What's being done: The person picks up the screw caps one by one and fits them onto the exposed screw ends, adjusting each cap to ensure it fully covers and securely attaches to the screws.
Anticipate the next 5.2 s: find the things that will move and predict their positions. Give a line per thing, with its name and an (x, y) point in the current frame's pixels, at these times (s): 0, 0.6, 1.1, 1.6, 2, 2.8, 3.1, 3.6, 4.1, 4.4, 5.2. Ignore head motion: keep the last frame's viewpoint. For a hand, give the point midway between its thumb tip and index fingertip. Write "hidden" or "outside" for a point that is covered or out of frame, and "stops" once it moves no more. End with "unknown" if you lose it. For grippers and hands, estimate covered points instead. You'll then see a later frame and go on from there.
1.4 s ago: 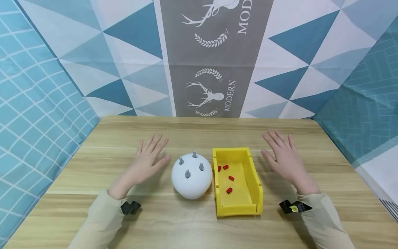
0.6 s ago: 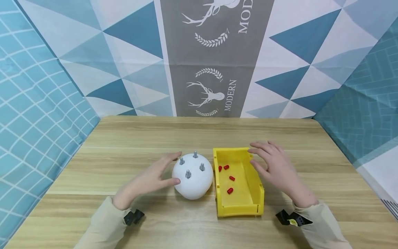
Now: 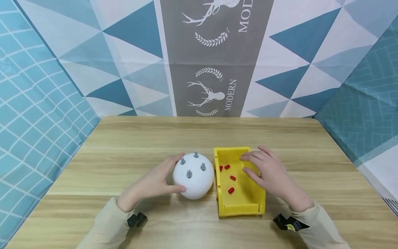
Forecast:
small red screw cap: (231, 190) (231, 190) (231, 190) (231, 190) (231, 190) (231, 190) (230, 189) (229, 189) (229, 189) (228, 187) (228, 183)
right hand: (239, 167) (233, 177) (230, 185) (230, 188) (231, 190) (231, 192) (232, 187) (234, 186) (231, 187) (225, 187) (229, 182)

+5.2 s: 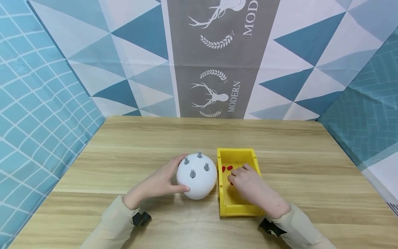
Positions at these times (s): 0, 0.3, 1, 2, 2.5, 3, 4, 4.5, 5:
small red screw cap: (231, 183) (232, 178) (230, 168) (221, 158) (214, 155) (206, 153) (194, 154) (188, 156) (186, 157)
right hand: (232, 183) (229, 178) (228, 171) (218, 162) (211, 159) (203, 157) (192, 155) (186, 155) (183, 156)

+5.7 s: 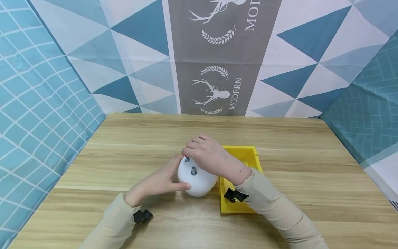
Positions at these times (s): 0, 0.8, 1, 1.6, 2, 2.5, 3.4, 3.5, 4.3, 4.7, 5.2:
right hand: (184, 155) (183, 156) (183, 157) (184, 158) (183, 157) (183, 157) (194, 153) (196, 153) (219, 156) (225, 165) (228, 172)

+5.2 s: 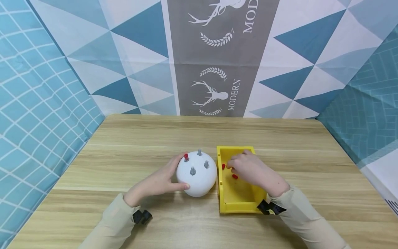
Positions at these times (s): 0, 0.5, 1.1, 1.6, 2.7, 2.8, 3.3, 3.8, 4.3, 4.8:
right hand: (227, 172) (230, 179) (234, 181) (230, 179) (232, 179) stops

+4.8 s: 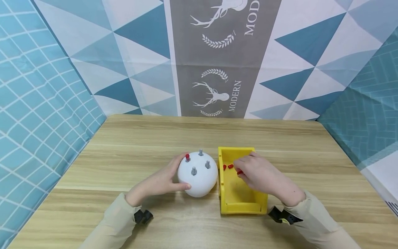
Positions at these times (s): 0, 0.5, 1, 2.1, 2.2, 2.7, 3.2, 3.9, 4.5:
small red screw cap: (240, 172) (236, 168) (230, 161) (214, 151) (213, 150) (205, 148) (203, 148) stops
right hand: (235, 177) (231, 174) (225, 167) (209, 157) (208, 156) (200, 154) (198, 153) stops

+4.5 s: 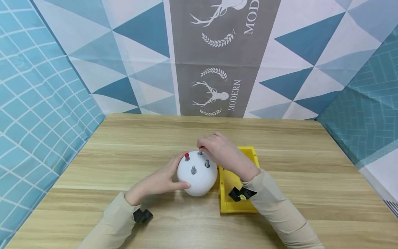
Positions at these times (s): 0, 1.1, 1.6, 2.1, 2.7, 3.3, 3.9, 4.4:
right hand: (196, 151) (196, 152) (195, 153) (195, 154) (199, 151) (212, 151) (218, 155) (220, 160)

